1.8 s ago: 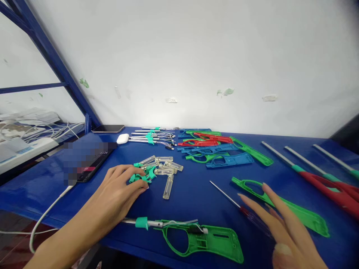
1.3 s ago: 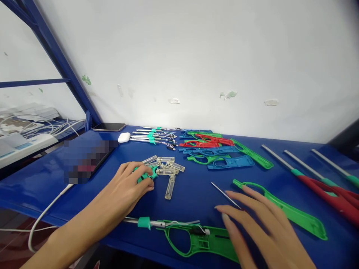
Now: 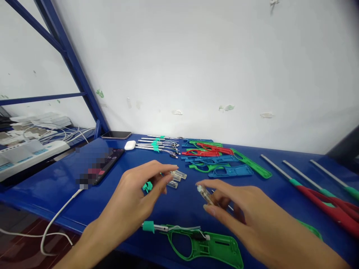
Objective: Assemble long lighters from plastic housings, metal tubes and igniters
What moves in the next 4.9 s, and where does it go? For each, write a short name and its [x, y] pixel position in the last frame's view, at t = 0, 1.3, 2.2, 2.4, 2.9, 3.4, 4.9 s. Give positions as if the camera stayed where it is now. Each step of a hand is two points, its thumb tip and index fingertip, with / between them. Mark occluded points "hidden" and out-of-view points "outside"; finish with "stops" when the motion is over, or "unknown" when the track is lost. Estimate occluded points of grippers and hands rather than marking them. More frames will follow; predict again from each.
clear gas tank: [206, 195] [191, 189] [183, 192] [183, 193] [182, 195] [183, 190] [196, 198]
left hand: [170, 176]/[178, 173] [177, 177]/[178, 183] [168, 182]/[155, 198] [169, 183]/[150, 201] [169, 188]/[145, 210] [169, 179]/[169, 188] [149, 165]/[151, 168]
right hand: [208, 204]/[196, 189] [189, 191]/[181, 186] [190, 191]/[176, 184] [190, 190]/[177, 183] [197, 190]/[177, 182] [189, 189]/[178, 182] [200, 195]/[198, 188]

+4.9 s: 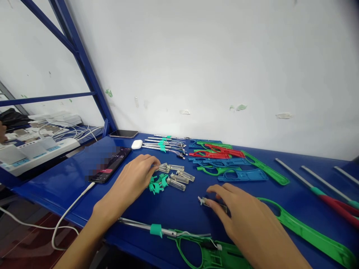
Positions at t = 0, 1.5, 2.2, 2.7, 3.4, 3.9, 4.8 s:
clear gas tank: [205, 202] [212, 204] stops
clear gas tank: hidden [200, 186] [200, 186] [200, 186] [198, 188] [200, 191] [213, 192]
left hand: [156, 166]/[159, 168] [158, 183]/[164, 189] [159, 186]/[162, 191] [168, 183]/[168, 189] [176, 174]/[177, 178] [174, 180]/[177, 184] [161, 191]/[161, 187]
right hand: [209, 199]/[207, 192] [209, 190]/[198, 185] [209, 191]/[199, 188] [207, 190]/[198, 186] [205, 193]/[193, 183] [206, 194]/[197, 189] [210, 194]/[202, 192]

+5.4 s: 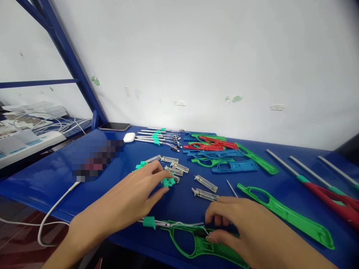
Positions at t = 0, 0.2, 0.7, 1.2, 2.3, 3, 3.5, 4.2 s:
teal plastic trigger: hidden hidden hidden hidden [192, 247] [186, 238] [183, 236] [185, 234]
teal plastic trigger: [169, 182] [168, 180] [169, 178] [175, 188] stops
metal tube with teal collar: [149, 222] [149, 222] [149, 222] [149, 222] [122, 220] [118, 223] [117, 222] [120, 220]
left hand: [167, 188]/[173, 179] [165, 186]/[171, 177] [167, 184]/[169, 179] [163, 182]/[170, 175] [171, 230]/[189, 236] [166, 231]/[183, 229] [163, 227]/[179, 225] [165, 229]/[180, 227]
right hand: [213, 231]/[211, 234] [210, 220]/[211, 234] [211, 219]/[207, 232] [208, 232]/[204, 237] [212, 225]/[207, 235] [211, 230]/[208, 235] [212, 227]/[208, 234] [216, 232]/[207, 236]

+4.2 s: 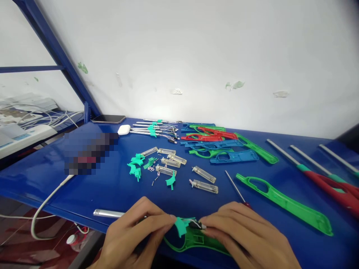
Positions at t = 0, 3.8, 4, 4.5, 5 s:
metal tube with teal collar: [113, 214] [118, 211] stops
left hand: [161, 222]/[176, 219] [161, 216]/[176, 226] [160, 215]/[176, 226] [159, 218]/[175, 226] [158, 217]/[173, 228]
right hand: [213, 225]/[204, 227] [202, 227]/[192, 222] [200, 220]/[193, 230] [194, 219]/[197, 230] [196, 216]/[193, 232]

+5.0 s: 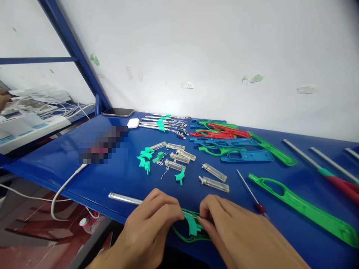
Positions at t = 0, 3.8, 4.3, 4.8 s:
green lighter housing half: [204, 233] [205, 228] [208, 227] [211, 226]
left hand: [167, 210]/[183, 222] [172, 205]/[192, 210] [182, 223]/[186, 212] [183, 220]/[187, 209]

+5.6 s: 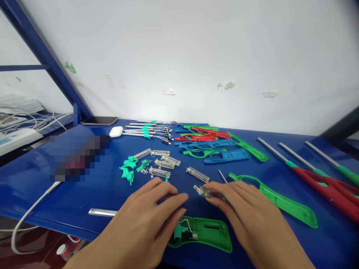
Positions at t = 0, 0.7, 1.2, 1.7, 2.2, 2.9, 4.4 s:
clear gas tank: [204, 192] [204, 205] [198, 246] [199, 247] [216, 220] [208, 218] [202, 219]
teal plastic trigger: [179, 230] [179, 230] [179, 239] [179, 237] [183, 233] [185, 235] [185, 235]
green lighter housing half: [196, 232] [196, 232] [193, 245] [191, 244] [197, 235] [199, 237] [199, 238]
metal tube with teal collar: [108, 213] [108, 213] [119, 213] [117, 213] [124, 210] [126, 209] [128, 210]
left hand: [182, 203]/[195, 199] [185, 207]/[193, 190] [182, 240]/[184, 224] [179, 236]/[186, 220] [180, 214]/[192, 219] [185, 214]/[195, 223] [187, 216]/[194, 224]
right hand: [217, 199]/[204, 191] [200, 217]/[192, 200] [208, 219]/[197, 234] [205, 216]/[194, 226] [212, 217]/[208, 208] [208, 218]/[200, 218] [207, 224]/[199, 216]

